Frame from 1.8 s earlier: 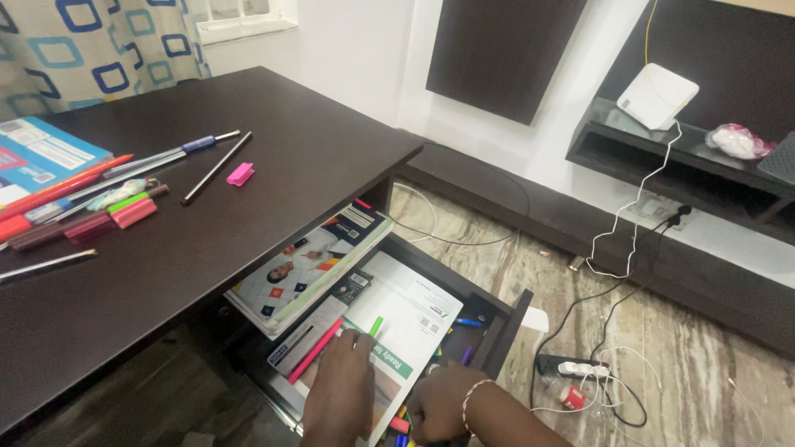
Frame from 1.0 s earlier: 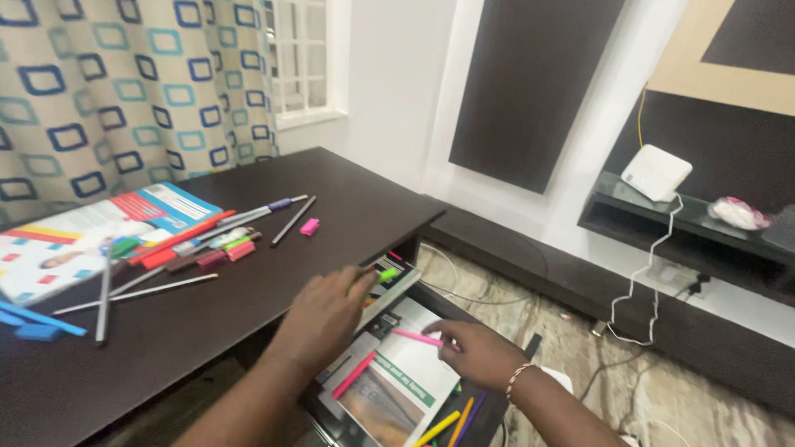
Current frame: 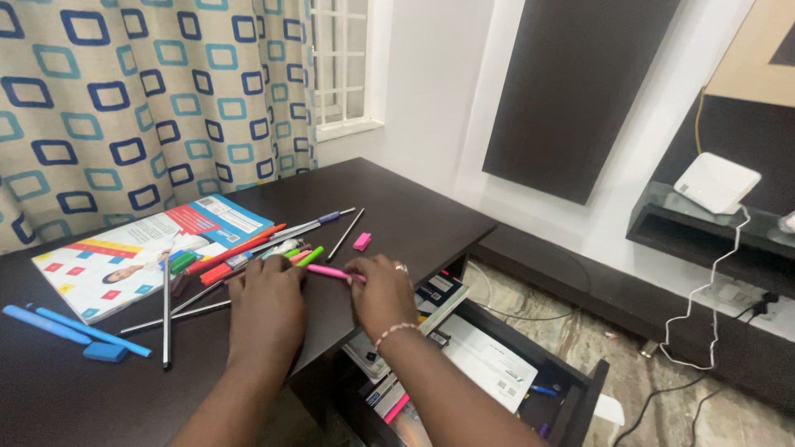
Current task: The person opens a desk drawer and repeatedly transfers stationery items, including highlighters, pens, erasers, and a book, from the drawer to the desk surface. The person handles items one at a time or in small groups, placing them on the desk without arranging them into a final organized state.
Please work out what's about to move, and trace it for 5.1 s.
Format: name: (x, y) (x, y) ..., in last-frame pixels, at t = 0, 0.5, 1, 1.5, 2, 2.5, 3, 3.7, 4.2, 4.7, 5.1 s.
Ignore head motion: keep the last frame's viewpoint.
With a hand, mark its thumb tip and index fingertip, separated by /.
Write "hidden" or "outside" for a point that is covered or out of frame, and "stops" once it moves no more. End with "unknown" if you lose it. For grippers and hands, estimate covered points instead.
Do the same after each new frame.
light pink pen: (332, 272) (328, 264) (324, 251) stops
yellow pen: outside outside outside outside outside outside outside outside outside outside (508, 442)
white SLM book: (472, 370) (472, 370) (472, 370) (472, 370) (472, 370) (472, 370) (472, 370) (472, 370) (472, 370) (472, 370) (479, 387)
left hand: (292, 282)/(302, 266) (298, 278)/(293, 256) (301, 280)/(290, 268) (302, 278)/(294, 268) (310, 273)/(299, 270) (325, 275)/(314, 261) (329, 282)/(314, 273) (427, 360)/(429, 330) outside/(486, 433) outside/(462, 415) (462, 442)/(456, 405)
right hand: (352, 280)/(348, 271) (342, 266)/(348, 250) (345, 261)/(343, 244) (331, 263)/(337, 239) (332, 254)/(344, 232) (329, 265)/(334, 232) (345, 303)/(343, 273) (459, 401)/(446, 346) outside/(517, 395) outside/(528, 424) outside/(517, 404)

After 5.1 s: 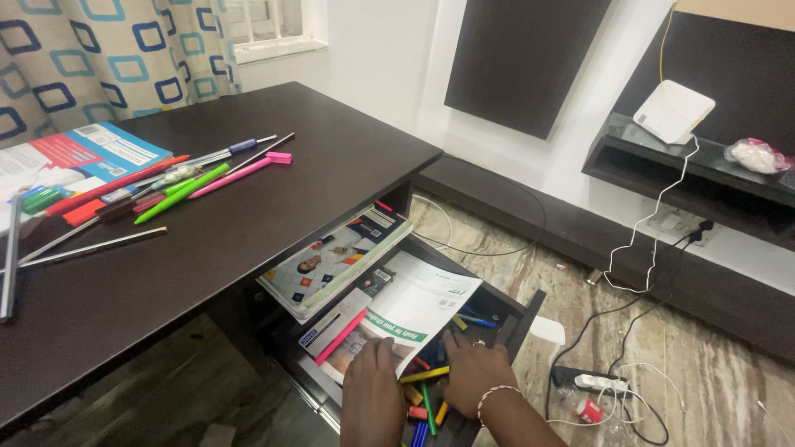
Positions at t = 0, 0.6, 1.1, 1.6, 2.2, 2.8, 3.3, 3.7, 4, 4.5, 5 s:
yellow pen: (425, 375) (433, 385) (431, 371) (429, 356) (430, 330) (462, 309) (491, 243) (383, 198) (304, 193) (301, 162) (224, 166)
DOMS pencil box: (343, 314) (343, 314) (352, 306) (357, 304) (379, 320) (388, 315) (391, 234) (250, 222) (222, 213) (219, 195) (217, 194)
neon pink pen: (342, 337) (342, 337) (358, 319) (363, 322) (381, 343) (315, 325) stops
left hand: (393, 376)/(388, 342) (419, 394)/(395, 365) (348, 342)/(345, 329) (350, 339)/(343, 324) (361, 355)/(364, 320) (346, 333)/(373, 304) (333, 257)/(358, 221) (203, 250)/(228, 211) (202, 244)/(207, 218) (225, 244)/(203, 192) (218, 213)/(171, 156)
right hand: (443, 388)/(453, 337) (438, 404)/(427, 372) (445, 381)/(441, 376) (437, 358)/(434, 353) (438, 346)/(441, 341) (461, 328)/(459, 297) (472, 248)/(484, 237) (368, 216)/(375, 199) (315, 217)/(311, 187) (290, 183)/(291, 176) (225, 183)/(217, 149)

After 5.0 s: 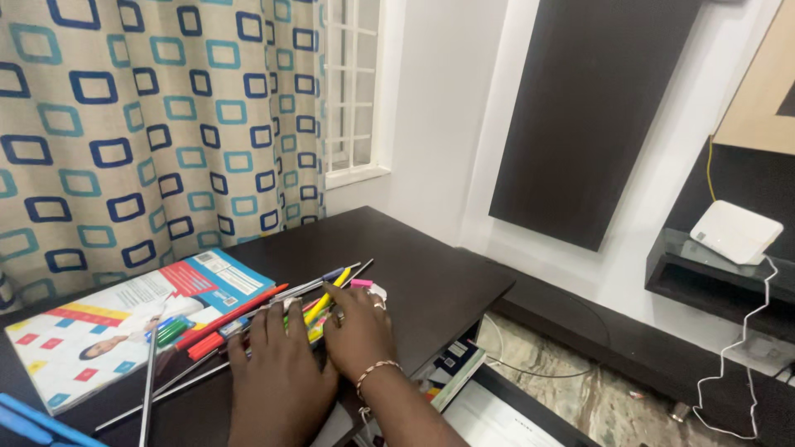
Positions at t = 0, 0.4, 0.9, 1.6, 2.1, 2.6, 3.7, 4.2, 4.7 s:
yellow pen: (325, 298) (312, 296) stops
white SLM book: (491, 422) (491, 422) (491, 422) (491, 422) (491, 422) (491, 422) (491, 422) (491, 422) outside
left hand: (330, 353)/(295, 297) (321, 353)/(310, 321) (322, 352)/(313, 325) (324, 355)/(320, 326) (366, 380)/(359, 352) outside outside outside outside
right hand: (332, 319)/(327, 286) (324, 324)/(321, 298) (323, 321)/(324, 306) (327, 358)/(335, 318) (389, 444)/(384, 377) outside outside outside outside

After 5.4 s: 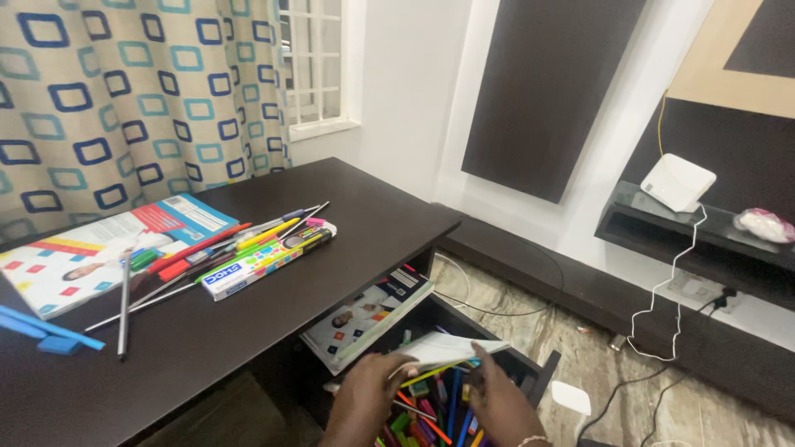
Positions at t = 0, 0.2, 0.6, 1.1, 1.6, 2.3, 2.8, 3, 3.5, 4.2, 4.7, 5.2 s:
white SLM book: (437, 351) (434, 349) (417, 331) (348, 282) (186, 301) (71, 328) (58, 334) (53, 331) (62, 319) stops
left hand: (406, 374)/(411, 360) (392, 341)/(392, 333) (354, 306)/(354, 304) (229, 217)/(241, 220) outside outside outside outside outside (287, 278)/(272, 233) (417, 333)/(403, 298) outside/(430, 389)
right hand: (476, 394)/(477, 341) (478, 357)/(491, 320) (475, 323)/(503, 285) (427, 271)/(429, 263) (257, 269)/(258, 252) (88, 345)/(113, 308) (75, 337)/(106, 326) (102, 331)/(151, 290) (107, 353)/(102, 292) (298, 287)/(288, 237) (416, 325)/(422, 272) (456, 438)/(453, 381)

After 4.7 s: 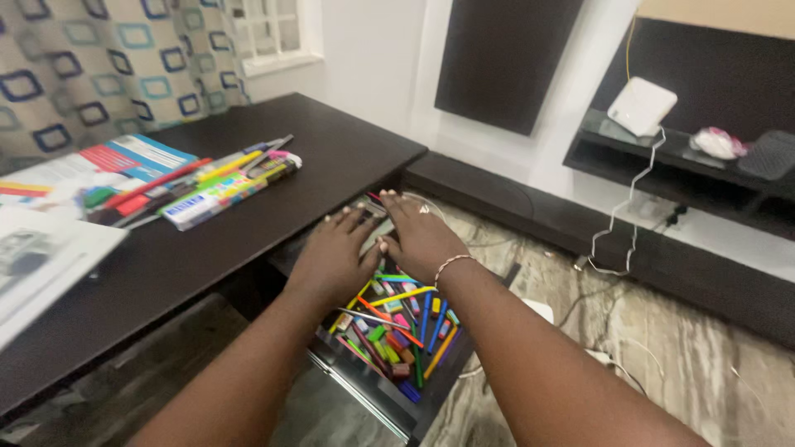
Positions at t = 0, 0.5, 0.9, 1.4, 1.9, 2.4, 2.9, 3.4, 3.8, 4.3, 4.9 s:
orange pen: (388, 320) (388, 320) (388, 320) (388, 320) (400, 345) (400, 335) (410, 333) (416, 339) (415, 304) (402, 222) (259, 206)
small wrapped eraser: hidden hidden hidden hidden hidden hidden (427, 322) (427, 318) (430, 310) (427, 263) (306, 189)
left hand: (382, 248)/(369, 217) (418, 356)/(401, 304) (420, 383)/(400, 314) (403, 370)/(393, 336) (399, 352)/(396, 334) (400, 337)/(399, 325) (406, 336)/(406, 321) (409, 342)/(411, 333) (406, 312)/(408, 304) (382, 230)/(399, 209) (273, 213)/(276, 196)
right hand: (382, 241)/(386, 191) (425, 342)/(422, 296) (428, 381)/(425, 316) (436, 354)/(425, 327) (429, 339)/(424, 322) (434, 335)/(426, 325) (429, 330)/(424, 319) (431, 328)/(424, 316) (425, 314)/(424, 300) (415, 267)/(418, 252) (299, 198)/(293, 180)

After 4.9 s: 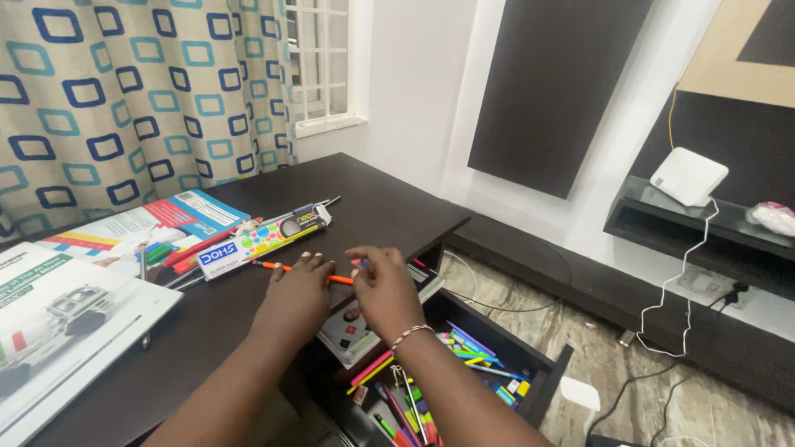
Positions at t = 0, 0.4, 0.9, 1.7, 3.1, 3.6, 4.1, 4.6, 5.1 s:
orange pen: (311, 273) (311, 260) (328, 242) (327, 232) (307, 240) stops
small wrapped eraser: (363, 263) hidden hidden (349, 234) (345, 229) stops
left hand: (325, 281)/(327, 263) (327, 267)/(322, 240) (314, 248)/(311, 236) (315, 249)/(313, 239) (353, 258)/(347, 260) (440, 374)/(440, 356) outside/(438, 404) (425, 426)/(437, 412) (426, 432)/(438, 412)
right hand: (354, 271)/(349, 253) (345, 262)/(335, 245) (337, 257)/(331, 247) (340, 252)/(341, 242) (355, 296)/(356, 264) (451, 423)/(452, 374) outside/(454, 411) (468, 442)/(458, 424) (470, 442)/(458, 422)

